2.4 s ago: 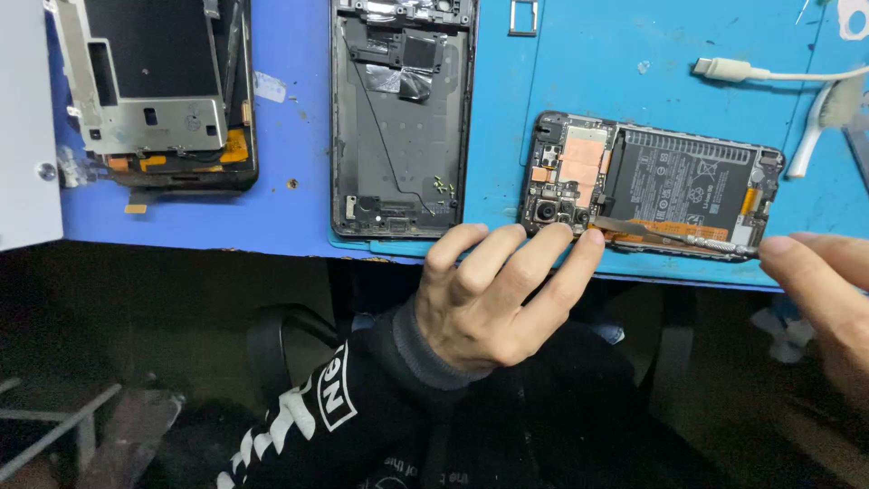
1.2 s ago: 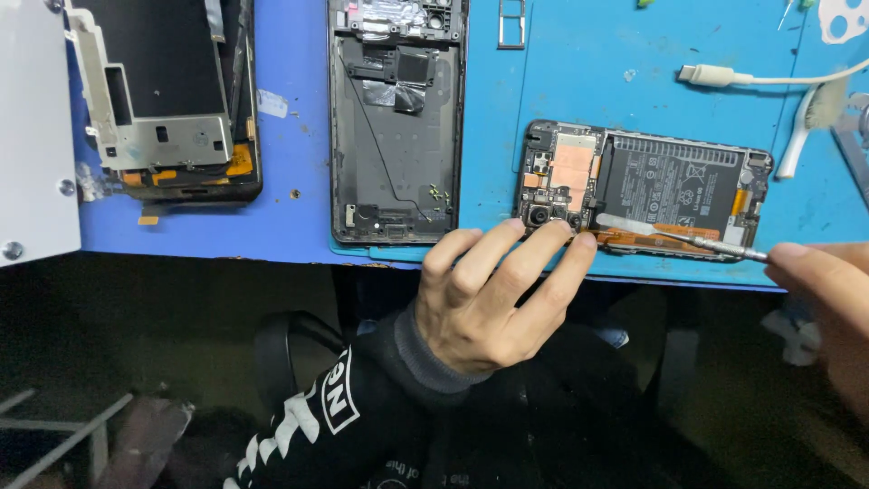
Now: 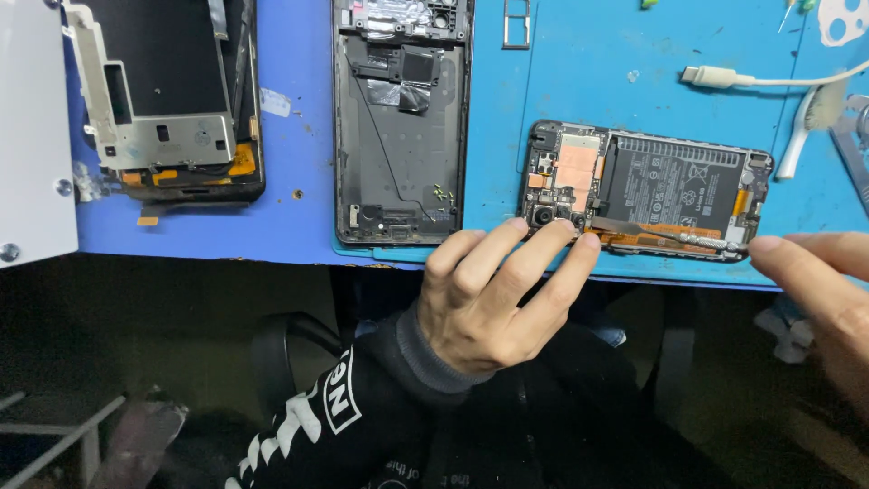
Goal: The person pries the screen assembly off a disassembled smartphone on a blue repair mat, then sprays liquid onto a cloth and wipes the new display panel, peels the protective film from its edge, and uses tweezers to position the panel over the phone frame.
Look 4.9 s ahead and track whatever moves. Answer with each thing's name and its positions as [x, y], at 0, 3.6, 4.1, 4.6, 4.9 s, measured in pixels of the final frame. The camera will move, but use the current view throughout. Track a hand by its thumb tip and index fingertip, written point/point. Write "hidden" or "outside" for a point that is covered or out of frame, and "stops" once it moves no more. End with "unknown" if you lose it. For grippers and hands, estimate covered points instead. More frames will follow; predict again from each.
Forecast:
metal pry tool with flat blade: [686, 239] outside stops
left hand: [558, 268]/[593, 240] [553, 253]/[579, 216] [583, 263]/[627, 231] [580, 257]/[610, 231] [568, 252]/[601, 237]
right hand: [770, 306]/[764, 240] outside/[858, 288] unknown

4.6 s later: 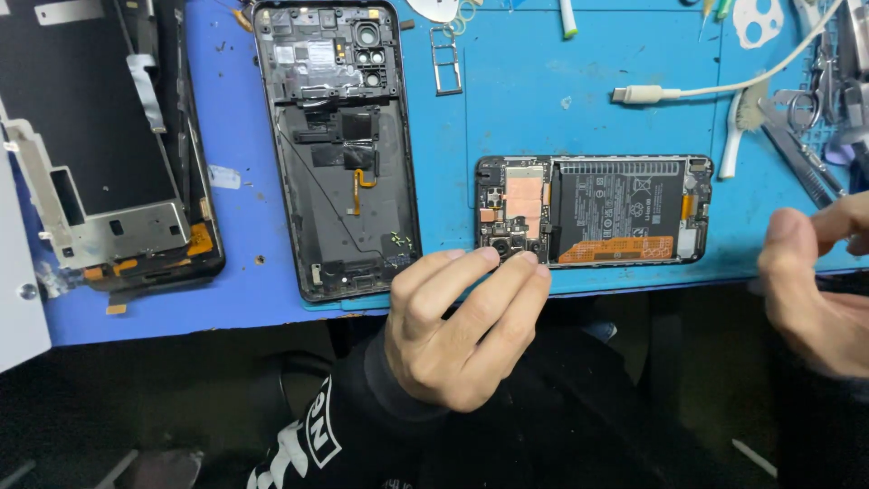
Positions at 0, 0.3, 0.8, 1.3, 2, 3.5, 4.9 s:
left hand: [521, 294]/[543, 269] [510, 290]/[536, 275] [593, 302]/[561, 225] [625, 291]/[553, 205] [576, 296]/[550, 280] [501, 311]/[509, 308] [485, 305]/[489, 305]
right hand: [777, 237]/[809, 256] [824, 242]/[830, 223] [782, 230]/[787, 203] [776, 223]/[777, 213] [757, 214]/[769, 193] [616, 178]/[616, 174] [602, 191]/[649, 200]

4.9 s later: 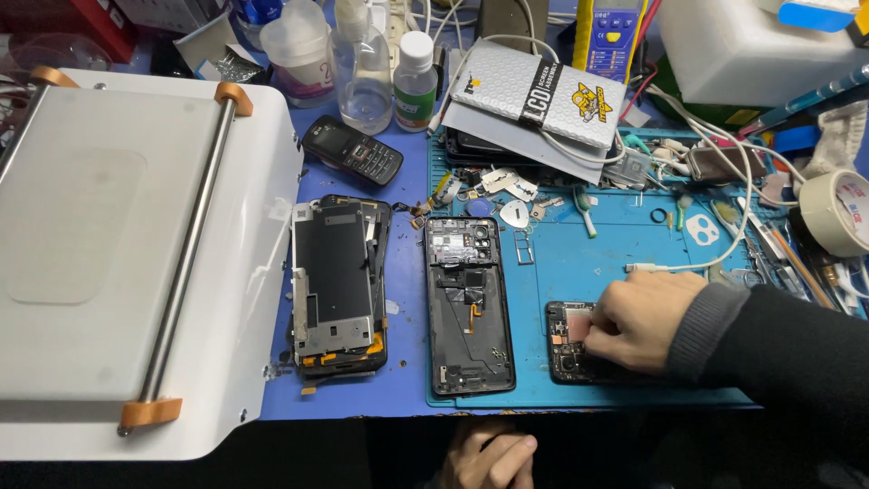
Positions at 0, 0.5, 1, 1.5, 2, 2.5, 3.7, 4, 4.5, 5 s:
left hand: [524, 447]/[528, 439] [519, 449]/[521, 439] [527, 456]/[530, 447] [521, 468]/[527, 446] [523, 472]/[527, 443] [539, 485]/[553, 459] [591, 412]/[576, 322] [585, 408]/[568, 321] [608, 428]/[594, 353] [612, 424]/[602, 367]
right hand: [591, 341]/[624, 349] [578, 341]/[607, 338] [582, 347]/[609, 348] [644, 337]/[667, 366] [598, 361]/[636, 385] [609, 363]/[650, 394] [711, 373]/[725, 384] [706, 369]/[724, 386] [706, 371]/[728, 392] [697, 363]/[718, 380]

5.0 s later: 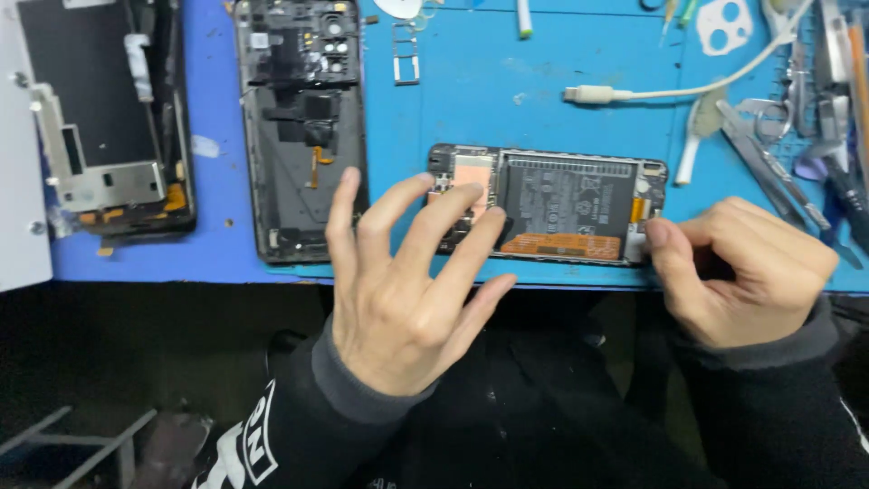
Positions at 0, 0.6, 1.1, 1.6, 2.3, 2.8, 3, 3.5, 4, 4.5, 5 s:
left hand: [503, 287]/[497, 220] [604, 307]/[631, 272] [612, 296]/[639, 268] [629, 304]/[656, 252] [648, 288]/[674, 247] [658, 294]/[683, 255] [658, 304]/[676, 284] [627, 349]/[656, 343] [596, 353]/[621, 351] [598, 357]/[623, 352] [613, 375]/[620, 366]
right hand: [659, 216]/[679, 240] [751, 236]/[756, 215] [727, 211]/[746, 201] [698, 241]/[704, 208] [693, 187]/[679, 156] [704, 205]/[706, 167] [704, 202]/[709, 172] [704, 190]/[706, 150] [705, 177]/[703, 144] [705, 178]/[704, 143] [698, 172]/[737, 164]

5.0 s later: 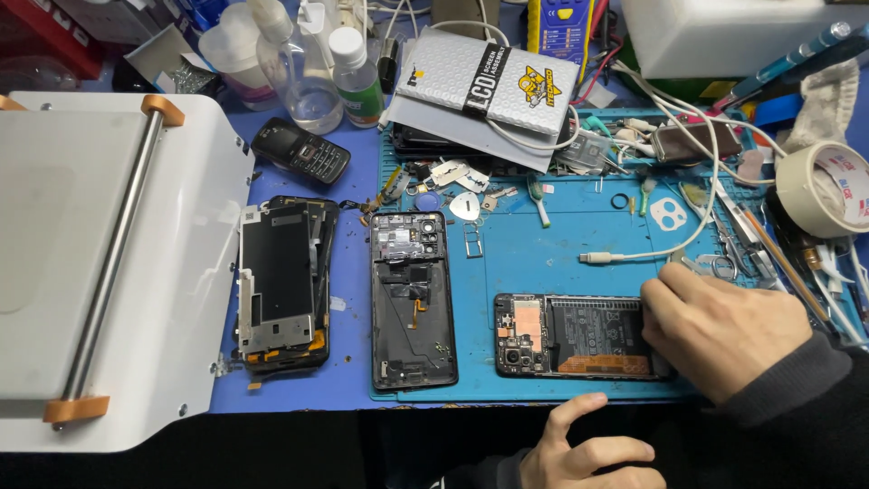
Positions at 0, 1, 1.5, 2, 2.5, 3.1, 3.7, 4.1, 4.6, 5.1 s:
left hand: outside/[652, 488] [636, 481]/[644, 484] outside [658, 377]/[671, 342] [682, 331]/[675, 321] [670, 344]/[656, 331] [662, 346]/[642, 331] [659, 346]/[641, 330] [656, 347]/[636, 329] [667, 353]/[630, 345]
right hand: [650, 320]/[671, 312] [654, 313]/[652, 291] [643, 310]/[644, 299] [702, 363]/[694, 333] [685, 372]/[682, 349] [680, 386]/[697, 379] [667, 386]/[684, 379] stops

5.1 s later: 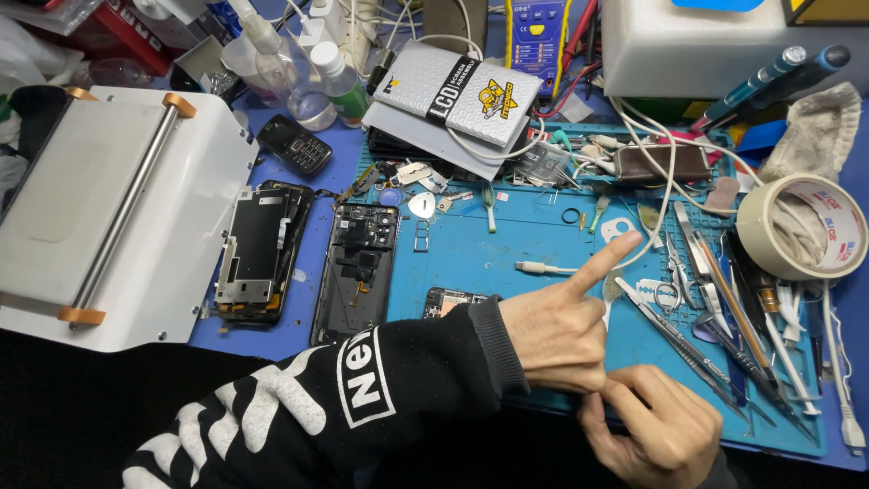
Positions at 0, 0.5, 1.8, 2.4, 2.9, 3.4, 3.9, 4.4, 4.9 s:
left hand: [584, 358]/[549, 345] [568, 333]/[553, 337] [577, 331]/[556, 332] [570, 334]/[552, 339] [581, 347]/[562, 347] [591, 349]/[565, 355] [561, 327]/[548, 330] [554, 320]/[554, 311] [499, 417]/[511, 389]
right hand: [592, 388]/[601, 384] [585, 382]/[594, 378] [575, 390]/[598, 381] [582, 386]/[590, 380] [576, 392]/[594, 382] [576, 390]/[592, 377] [584, 382]/[584, 372] [585, 373]/[582, 366] [595, 367]/[592, 354]

